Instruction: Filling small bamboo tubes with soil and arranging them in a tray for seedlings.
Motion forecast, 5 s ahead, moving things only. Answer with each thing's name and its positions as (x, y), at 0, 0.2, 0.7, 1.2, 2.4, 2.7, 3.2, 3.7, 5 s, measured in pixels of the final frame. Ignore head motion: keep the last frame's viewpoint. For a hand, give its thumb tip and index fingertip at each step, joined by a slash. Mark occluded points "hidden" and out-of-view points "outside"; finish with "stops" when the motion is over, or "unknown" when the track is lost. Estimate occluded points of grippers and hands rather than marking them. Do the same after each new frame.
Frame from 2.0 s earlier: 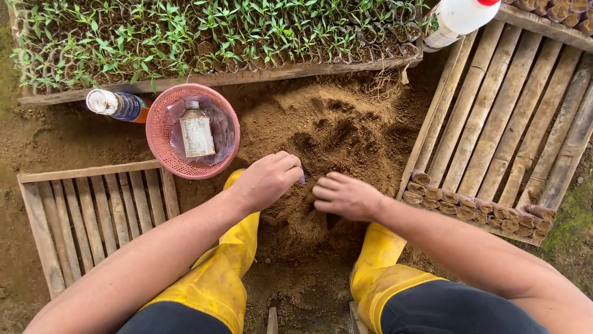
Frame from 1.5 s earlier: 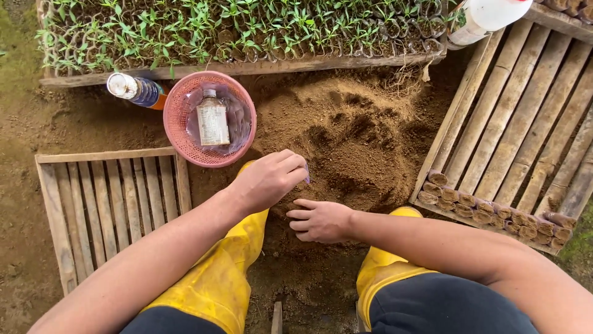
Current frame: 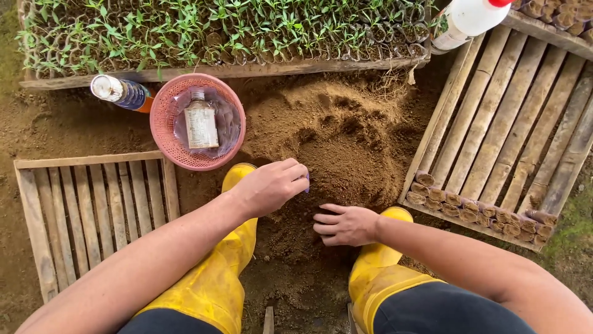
small purple plastic seedling tube: (307, 183) (305, 182) (297, 183) (292, 174) (327, 161) (326, 162) (327, 164) (327, 167) (340, 168)
left hand: (300, 181)/(299, 185) (298, 178)/(297, 182) (290, 177)/(291, 180) (283, 174)/(287, 176) (314, 170)/(322, 165) (312, 173)/(320, 169) (317, 175)/(323, 169) (312, 177)/(323, 174) (327, 184)/(339, 181)
right hand: (333, 236)/(325, 235) (333, 217)/(323, 218) (313, 240)/(292, 249) (320, 191)/(302, 182) (345, 187)/(335, 176) (354, 169)/(339, 158) (347, 182)/(342, 159) (343, 174)/(334, 162) (345, 172)/(329, 160)

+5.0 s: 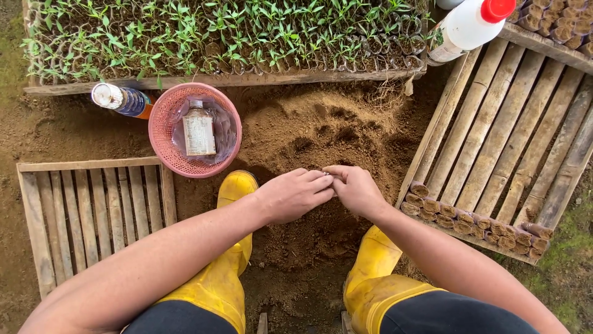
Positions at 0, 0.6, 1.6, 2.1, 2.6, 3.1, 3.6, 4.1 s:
small purple plastic seedling tube: (330, 179) (313, 181) (321, 191) (319, 192) (302, 178) (303, 177) (307, 179) (317, 189)
left hand: (317, 195)/(329, 191) (306, 146)/(332, 169) (317, 156)/(336, 184) (316, 161)/(335, 186) (291, 142)/(317, 170) (292, 143)/(319, 168) (294, 143)/(321, 170) (310, 153)/(333, 186)
right hand: (335, 183)/(320, 170) (320, 186)/(317, 176) (317, 198)/(324, 183) (316, 196)/(324, 187) (338, 180)/(328, 169) (339, 185)/(333, 183) (321, 187)/(308, 182) (320, 193)/(325, 181)

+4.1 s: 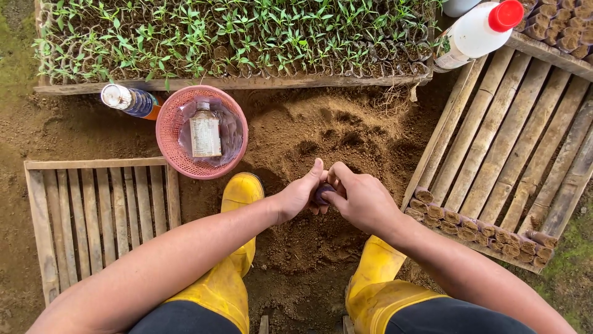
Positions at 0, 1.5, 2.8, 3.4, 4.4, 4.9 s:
small purple plastic seedling tube: (323, 193) (327, 199) (312, 189) (308, 184) (322, 196) (329, 199)
left hand: (318, 157)/(339, 190) (323, 166)/(345, 183) (310, 157)/(329, 187) (300, 151)/(324, 178) (322, 164)/(334, 193) (334, 218)/(341, 198)
right hand: (326, 198)/(332, 186) (321, 203)/(329, 187) (338, 184)/(336, 177) (345, 196)/(337, 193) (330, 199)/(331, 192) (332, 202)/(333, 191)

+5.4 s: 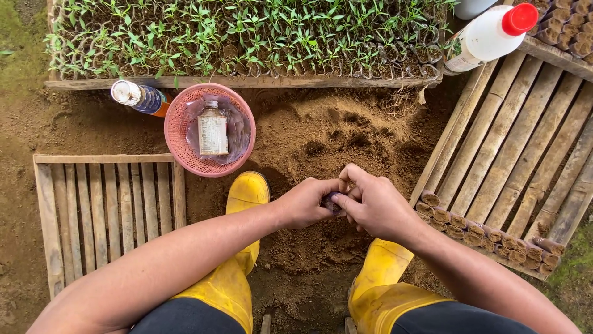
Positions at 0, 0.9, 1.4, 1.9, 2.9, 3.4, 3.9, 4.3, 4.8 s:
small purple plastic seedling tube: (332, 200) (334, 200) (336, 197) (337, 199) (313, 179) (317, 182) (316, 183) stops
left hand: (344, 211)/(341, 202) (347, 214)/(347, 204) (343, 206)/(345, 200) (350, 209)/(352, 199) (325, 187)/(327, 177) (327, 198)/(331, 182) (327, 199)/(331, 183) (327, 204)/(333, 182) (324, 205)/(330, 181)
right hand: (335, 200)/(338, 195) (332, 202)/(343, 192) (336, 204)/(340, 191) (336, 204)/(344, 188) (340, 200)/(324, 189) (351, 185)/(342, 187) (355, 186)/(340, 181) (343, 186)/(329, 180) (349, 192)/(342, 185)

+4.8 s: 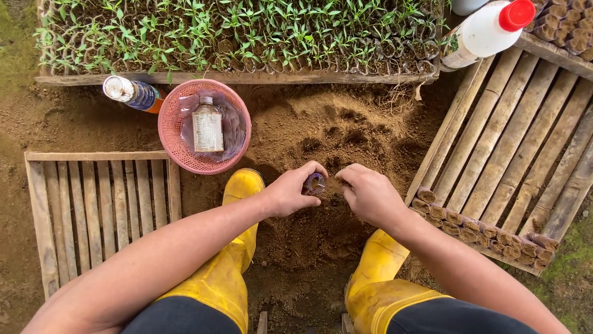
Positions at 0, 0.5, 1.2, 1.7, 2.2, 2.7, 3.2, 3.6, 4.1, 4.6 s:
small purple plastic seedling tube: (314, 184) (319, 188) (315, 185) (314, 183) (318, 186) (323, 194) (327, 196) (327, 198) (325, 198) (330, 193)
left hand: (320, 202)/(325, 178) (321, 210)/(327, 182) (320, 205)/(323, 177) (319, 208)/(324, 179) (324, 207)/(331, 179) (341, 206)/(335, 189) (337, 209)/(336, 194) (336, 208)/(338, 198) (333, 210)/(337, 197) (335, 207)/(340, 192)
right hand: (345, 189)/(338, 182) (328, 186)/(334, 187) (344, 201)/(341, 197) (329, 193)/(319, 184) (332, 193)/(329, 182) (333, 197)/(329, 191) (328, 197)/(335, 191) (326, 202)/(339, 194) (329, 197)/(335, 195) (327, 200)/(337, 189)

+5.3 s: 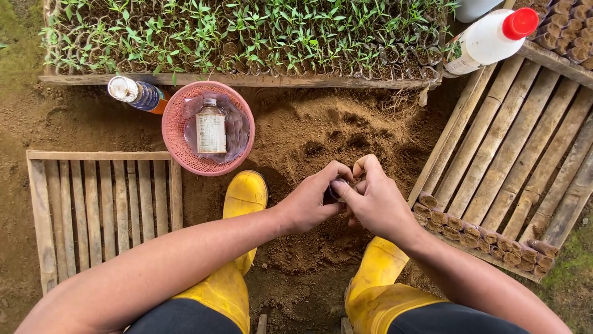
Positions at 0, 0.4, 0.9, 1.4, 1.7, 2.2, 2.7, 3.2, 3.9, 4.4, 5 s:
small purple plastic seedling tube: (335, 190) (332, 194) (334, 206) (333, 203) (335, 212) (333, 205) (332, 193) (321, 185) (319, 188) (323, 187) (328, 189)
left hand: (346, 205)/(353, 179) (342, 206)/(342, 184) (346, 222)/(347, 206) (346, 220)/(347, 205) (347, 229)/(345, 216) (348, 217)/(348, 206) (341, 207)/(346, 192) (336, 195)/(337, 182) (331, 198)/(333, 185) (329, 206)/(337, 181) (332, 209)/(342, 181)
right hand: (334, 186)/(349, 178) (334, 200)/(346, 183) (337, 212)/(345, 198) (336, 209)/(343, 201) (336, 218)/(346, 202) (338, 208)/(349, 198) (330, 195)/(344, 185) (338, 208)/(332, 193) (345, 201)/(339, 200) (342, 193)/(332, 192) (336, 192)/(340, 182)

